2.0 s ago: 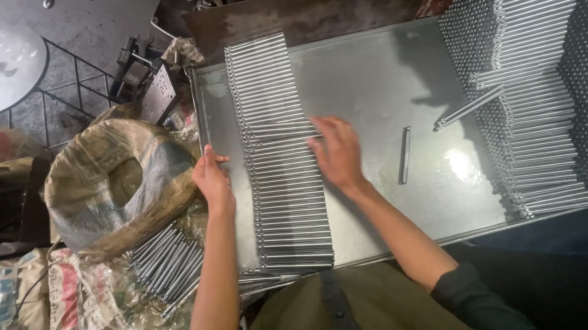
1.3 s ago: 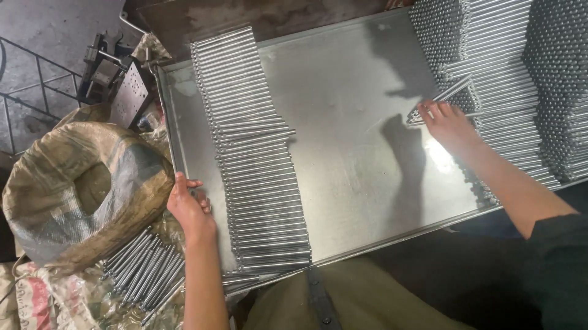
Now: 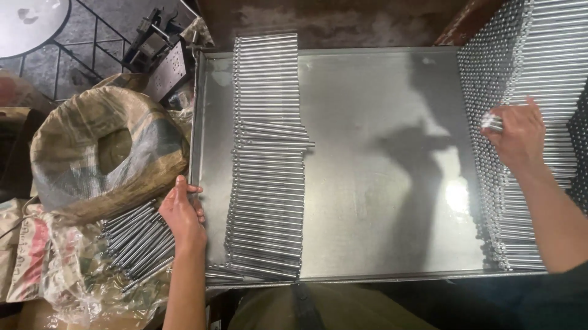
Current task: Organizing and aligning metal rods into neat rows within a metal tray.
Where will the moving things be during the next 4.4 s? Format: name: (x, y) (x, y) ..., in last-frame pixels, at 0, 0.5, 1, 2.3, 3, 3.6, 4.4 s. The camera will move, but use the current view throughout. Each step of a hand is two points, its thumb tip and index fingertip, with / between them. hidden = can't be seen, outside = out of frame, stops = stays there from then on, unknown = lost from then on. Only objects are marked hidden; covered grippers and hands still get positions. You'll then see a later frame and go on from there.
bundle of steel rods: (507, 123) (385, 178) (361, 170) (247, 183) (228, 187) (238, 175) (226, 193)
left hand: (182, 178)/(196, 191) (195, 170)/(209, 186) (203, 159)/(217, 174) (227, 145)/(236, 171) (217, 134)/(228, 159) (206, 142)/(225, 152) (228, 147)/(240, 171)
right hand: (477, 129)/(493, 115) (379, 163)/(394, 155) (349, 172)/(352, 166) (263, 190)/(271, 187) (250, 186)/(256, 188) (290, 177)/(261, 156) (249, 189)/(254, 194)

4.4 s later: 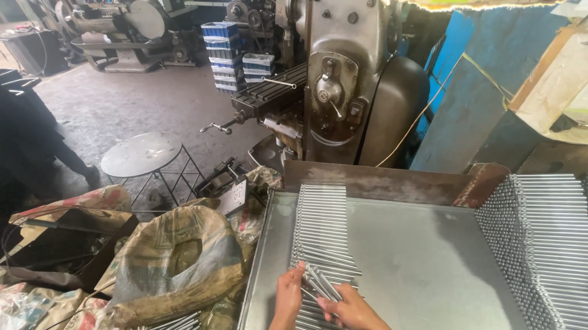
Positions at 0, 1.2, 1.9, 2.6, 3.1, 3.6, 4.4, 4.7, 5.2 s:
bundle of steel rods: (323, 286) (319, 276) (320, 281) (318, 293) (325, 301) (331, 283) (332, 244) (322, 254) (328, 243)
small metal ring gauge: hidden hidden hidden hidden (272, 274) (285, 269) (291, 229) (290, 230) (295, 236)
left hand: (302, 261)/(307, 284) (282, 256)/(294, 271) (273, 259)/(287, 274) (291, 257)/(300, 278) (286, 264)/(283, 256) (297, 265)/(287, 248) (303, 225)/(295, 213) (302, 227)/(295, 214) (307, 235)/(297, 219)
right hand: (317, 300)/(321, 305) (334, 285)/(319, 271) (331, 288)/(316, 273) (325, 297)/(298, 284) (325, 326)/(325, 289) (336, 295)/(328, 274) (334, 256)/(330, 232) (328, 271)/(323, 258) (341, 259)/(335, 245)

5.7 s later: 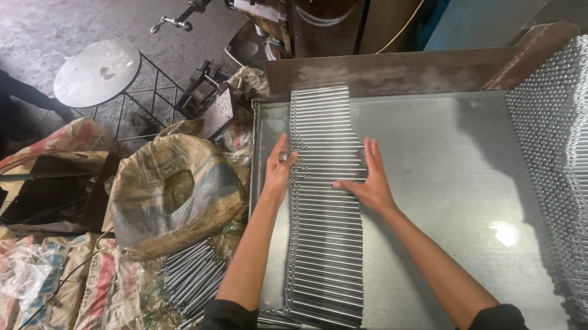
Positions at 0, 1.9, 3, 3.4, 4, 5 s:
bundle of steel rods: hidden hidden outside (586, 209) (474, 233) (354, 263)
small metal ring gauge: (284, 157) (279, 204) (269, 210) (252, 217) (254, 230) hidden
left hand: (296, 154)/(283, 135) (280, 193)/(278, 192) (267, 197)/(268, 200) (251, 201)/(257, 210) (251, 216)/(252, 215) (306, 214)/(313, 240)
right hand: (331, 186)/(366, 138) outside (571, 213)/(560, 178) (566, 219)/(555, 196) (461, 215)/(510, 196) (342, 289)/(357, 294)

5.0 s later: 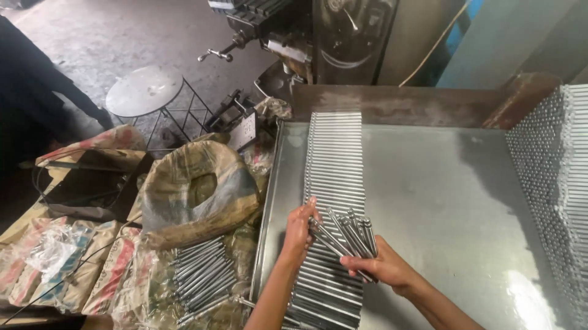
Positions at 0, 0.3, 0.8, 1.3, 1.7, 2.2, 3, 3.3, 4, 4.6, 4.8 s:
bundle of steel rods: (351, 240) (333, 234) (337, 226) (332, 220) (333, 231) (331, 240) (329, 248) (327, 243) (328, 233) (316, 243) (319, 240)
left hand: (314, 197)/(318, 221) (310, 202)/(315, 224) (303, 193)/(310, 214) (284, 186)/(298, 205) (306, 196)/(312, 218) (283, 203)/(299, 218) (310, 216)/(315, 236) (295, 213)/(308, 223) (282, 212)/(297, 221) (295, 211)/(307, 232) (286, 206)/(302, 224)
right hand: (339, 261)/(352, 268) (329, 251)/(336, 253) (358, 241)/(338, 218) (355, 236)/(338, 213) (341, 250)/(338, 231) (345, 253)/(332, 237) (332, 261)/(337, 256) (345, 257)/(332, 239) (345, 240)/(333, 231) (321, 253)/(317, 249) (326, 246)/(322, 240)

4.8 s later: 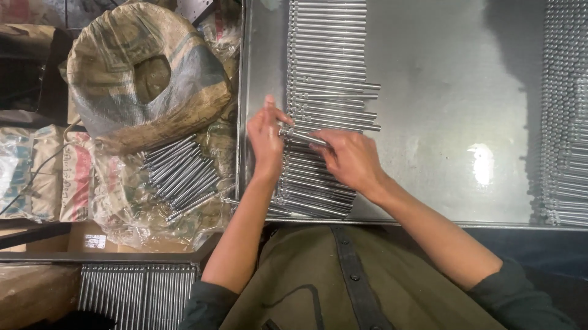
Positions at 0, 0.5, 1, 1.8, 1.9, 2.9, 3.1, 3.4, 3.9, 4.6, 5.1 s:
bundle of steel rods: (310, 139) (306, 139) (309, 143) (331, 102) (321, 96) hidden hidden hidden hidden hidden hidden
bundle of steel rods: hidden hidden hidden hidden hidden hidden hidden outside (578, 104) (535, 106) (432, 135)
small metal ring gauge: hidden hidden hidden (251, 91) (275, 89) hidden hidden hidden (247, 132) (225, 148) (246, 138)
left hand: (266, 98)/(288, 122) (277, 98)/(292, 120) (274, 99)/(288, 123) (272, 82)/(263, 64) (294, 87)/(276, 59) (276, 94)/(258, 82) (257, 105)/(240, 100) (268, 107)/(255, 102) (252, 114)/(242, 113) (225, 131)/(221, 128) (237, 122)/(247, 125)
right hand: (318, 147)/(313, 139) (315, 148)/(308, 141) (309, 145)/(306, 139) (325, 126)/(317, 102) (331, 110)/(353, 74) outside outside outside (556, 122)/(562, 88) (520, 127)/(518, 103) (411, 127)/(419, 119)

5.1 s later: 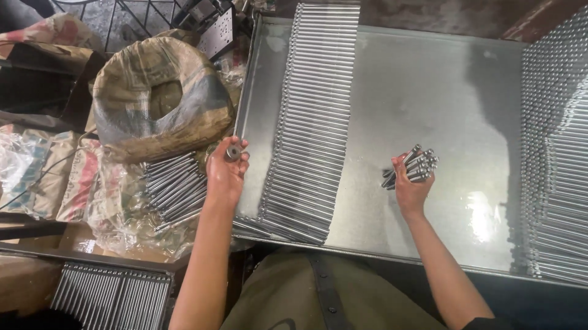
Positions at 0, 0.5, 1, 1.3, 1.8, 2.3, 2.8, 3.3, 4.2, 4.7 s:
bundle of steel rods: (411, 169) (325, 180) (289, 186) (292, 179) (284, 186) (293, 181) (288, 187) (297, 168) (321, 134) (286, 185)
left hand: (227, 138)/(236, 141) (278, 133)/(290, 147) (258, 148)/(272, 171) (248, 138)/(265, 150) (251, 147)/(270, 171) (256, 143)/(268, 157) (243, 150)/(267, 172) (235, 138)/(252, 152) (226, 139)/(247, 149) (253, 141)/(266, 168)
right hand: (391, 159)/(399, 153) (315, 199)/(318, 202) (289, 202)/(292, 191) (321, 194)/(300, 172) (275, 202)/(280, 206) (312, 197)/(303, 174) (301, 210)/(298, 187) (319, 185)/(307, 167) (297, 139)/(297, 139) (301, 206)/(298, 190)

